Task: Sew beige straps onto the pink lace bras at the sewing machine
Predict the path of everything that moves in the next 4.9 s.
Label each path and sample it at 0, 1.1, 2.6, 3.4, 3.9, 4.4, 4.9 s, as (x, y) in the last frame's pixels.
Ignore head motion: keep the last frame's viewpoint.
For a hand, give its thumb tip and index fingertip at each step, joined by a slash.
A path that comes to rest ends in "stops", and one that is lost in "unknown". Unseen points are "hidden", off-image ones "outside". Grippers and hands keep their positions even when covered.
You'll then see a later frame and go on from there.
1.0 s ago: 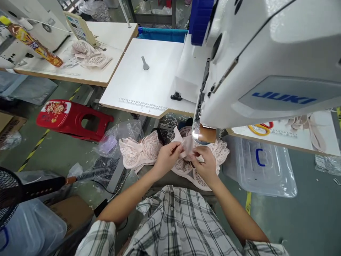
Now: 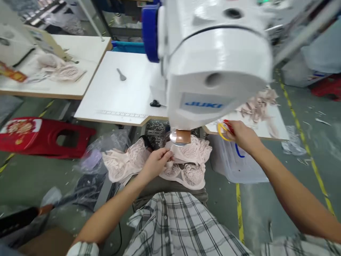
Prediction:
pink lace bra: (182, 171) (170, 169) (182, 175) (192, 149) stops
red and yellow scissors: (225, 130) (185, 168) (226, 119) stops
left hand: (173, 151)/(173, 159) (169, 149)/(169, 157) (181, 156)/(179, 164) (181, 140)/(181, 137) (179, 137)/(170, 149) (178, 138)/(175, 138) (176, 139)/(177, 137)
right hand: (225, 133)/(224, 127) (186, 174)/(185, 164) (191, 159)/(180, 160) (188, 125)/(189, 126) unknown

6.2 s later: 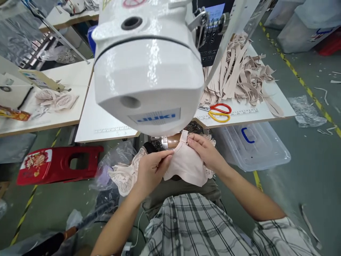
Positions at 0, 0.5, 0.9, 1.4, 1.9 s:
pink lace bra: (185, 162) (175, 164) (200, 171) (197, 193) (187, 194)
beige strap: hidden hidden hidden (231, 93) (192, 174)
left hand: (169, 155)/(175, 153) (144, 162)/(144, 164) (177, 170)/(174, 160) (198, 172)/(188, 181) (189, 174)/(186, 179)
right hand: (186, 139)/(187, 145) (204, 161)/(205, 150) (213, 158)/(214, 165) (229, 94)/(225, 94) (189, 174)/(182, 170)

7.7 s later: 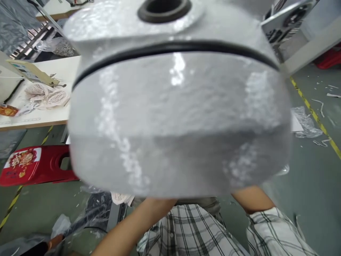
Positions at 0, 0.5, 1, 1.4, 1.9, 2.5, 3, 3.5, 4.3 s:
pink lace bra: (185, 169) (182, 170) (180, 168) (180, 167) (171, 192) (166, 185) (169, 188) (181, 177) (160, 182)
beige strap: hidden hidden hidden hidden hidden (97, 167) (161, 174) (164, 181) (170, 194)
left hand: (183, 171)/(183, 153) (163, 157)/(166, 152) (170, 161)/(160, 152) (167, 161)/(159, 157) (173, 171)/(174, 179) (49, 161)/(54, 162) (160, 178)/(160, 183) unknown

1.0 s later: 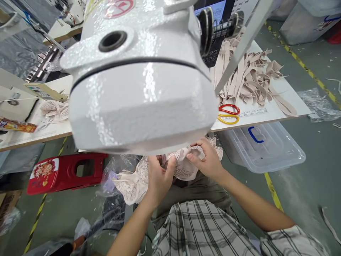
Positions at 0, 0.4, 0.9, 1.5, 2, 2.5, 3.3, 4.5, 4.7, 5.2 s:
pink lace bra: (182, 163) (182, 162) (176, 186) (170, 180) (174, 183) (185, 172) (165, 178) (168, 175) (168, 174) (173, 169)
beige strap: hidden hidden hidden (108, 170) (165, 170) (169, 177) (176, 189) (183, 180) (183, 178) (188, 171)
left hand: (172, 157)/(162, 149) (169, 158)/(161, 154) (175, 166)/(178, 174) (66, 166)/(70, 167) (164, 173)/(165, 178) unknown
right hand: (187, 153)/(189, 147) (189, 159)/(188, 147) (186, 203)/(190, 205) (209, 174)/(209, 175) (177, 174)/(177, 175) (186, 157)/(190, 160) (177, 190)/(179, 187) (182, 181)/(182, 183) (181, 180)/(181, 184) (188, 172)/(188, 172)

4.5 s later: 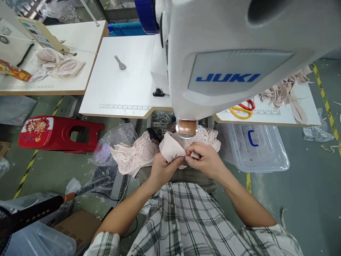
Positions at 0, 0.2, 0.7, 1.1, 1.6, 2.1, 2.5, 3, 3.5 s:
pink lace bra: (174, 149) (174, 148) (179, 145) (182, 146) (184, 147) (180, 146) (177, 134) (181, 134) (182, 134)
beige strap: (188, 156) (188, 154) (195, 150) (197, 152) (200, 156) (204, 146) (197, 126) (198, 129) (209, 128)
left hand: (183, 158)/(182, 162) (183, 156)/(181, 163) (184, 153)/(180, 158) (188, 155)/(186, 160) (192, 150)/(186, 155) (183, 148)/(180, 144) (177, 162)/(178, 131) (180, 144)/(191, 136) (187, 145)/(195, 128)
right hand: (186, 157)/(187, 159) (186, 156)/(185, 160) (195, 150)/(193, 151) (196, 154)/(200, 153) (192, 151)/(192, 154) (197, 150)/(195, 152) (197, 131)/(206, 132) (196, 129)/(207, 132) (196, 125)/(192, 128)

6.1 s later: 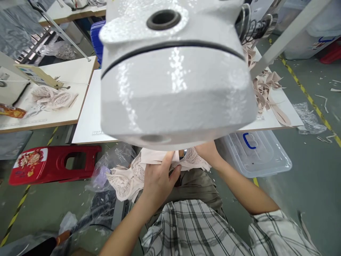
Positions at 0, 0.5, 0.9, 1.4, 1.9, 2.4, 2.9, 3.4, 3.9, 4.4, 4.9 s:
pink lace bra: (172, 158) (184, 172) (182, 177) (176, 169) (177, 168) (184, 167) (174, 172) (173, 171) (166, 173) (167, 170) (171, 169)
red and yellow scissors: (227, 126) (227, 126) (227, 126) (227, 126) (227, 126) (223, 123) (226, 161) (184, 189) (183, 188) (177, 183) hidden
beige strap: hidden (199, 162) (188, 167) (175, 173) (177, 171) (169, 176) (162, 183) (166, 170) (160, 168) (160, 166) (165, 169)
left hand: (176, 163)/(173, 145) (205, 201)/(192, 173) (179, 177)/(175, 187) (176, 169)/(178, 179) (176, 169)/(178, 179) (175, 167)/(172, 176) (167, 168)/(167, 175) (169, 168)/(170, 177) (161, 167)/(162, 175) (163, 165)/(162, 174) (166, 168)/(168, 178)
right hand: (184, 131)/(181, 124) (195, 165)/(195, 171) (181, 183)/(188, 189) (180, 171)/(176, 163) (179, 171)/(177, 171) (222, 120)/(220, 116) (226, 156)/(225, 151) (194, 185)/(190, 176) (193, 188)/(190, 176) (186, 183)/(184, 174) (202, 147)/(206, 140)

